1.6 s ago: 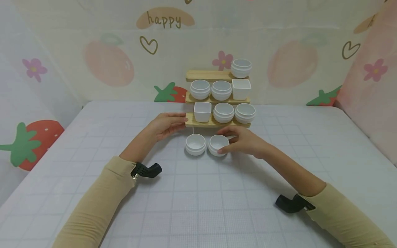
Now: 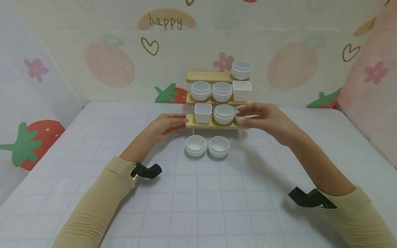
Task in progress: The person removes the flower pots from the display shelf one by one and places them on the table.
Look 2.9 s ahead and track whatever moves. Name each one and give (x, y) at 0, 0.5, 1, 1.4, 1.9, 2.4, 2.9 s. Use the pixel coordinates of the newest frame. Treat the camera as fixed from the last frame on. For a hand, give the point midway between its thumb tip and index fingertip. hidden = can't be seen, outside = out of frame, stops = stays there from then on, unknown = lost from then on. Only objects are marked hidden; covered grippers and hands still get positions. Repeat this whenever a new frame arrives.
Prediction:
right hand: (233, 118) (238, 111) (241, 99) (241, 90) (242, 81) (244, 74) (247, 71)

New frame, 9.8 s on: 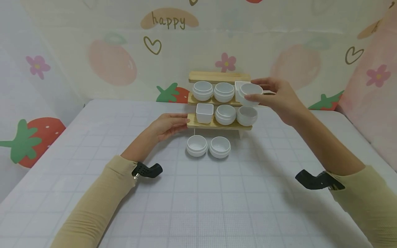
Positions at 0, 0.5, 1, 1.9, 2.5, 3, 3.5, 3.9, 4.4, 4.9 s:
round white flower pot: (250, 94) (251, 103) (253, 113) (253, 124) (251, 130) (250, 134) (247, 139) (246, 143) (245, 146) (244, 147)
right hand: (241, 91) (243, 100) (244, 109) (245, 120) (243, 126) (241, 130) (240, 135) (238, 138) (237, 141) (236, 143)

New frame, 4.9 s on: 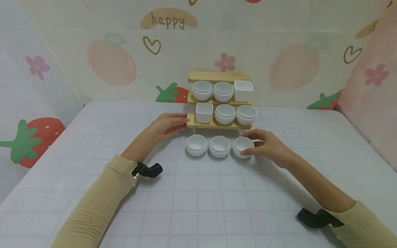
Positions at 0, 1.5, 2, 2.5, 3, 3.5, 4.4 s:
right hand: (236, 143) (236, 142) (240, 140) (243, 139) (244, 136) (240, 128) (230, 111)

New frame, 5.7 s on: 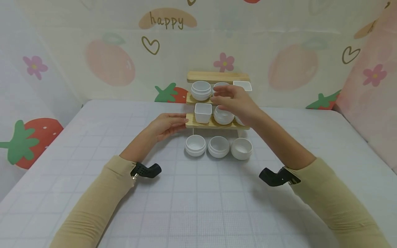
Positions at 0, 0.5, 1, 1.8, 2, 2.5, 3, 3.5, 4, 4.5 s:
round white flower pot: (201, 90) (201, 90) (200, 90) (199, 90) (198, 89) (197, 89) (197, 89) (196, 89) (197, 86) (198, 80)
right hand: (210, 97) (207, 94) (204, 94) (198, 93) (196, 92) (198, 88) (197, 87) (195, 87) (195, 85) (197, 79)

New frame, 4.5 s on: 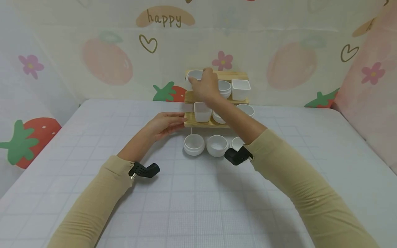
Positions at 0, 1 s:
round white flower pot: (196, 79) (203, 74)

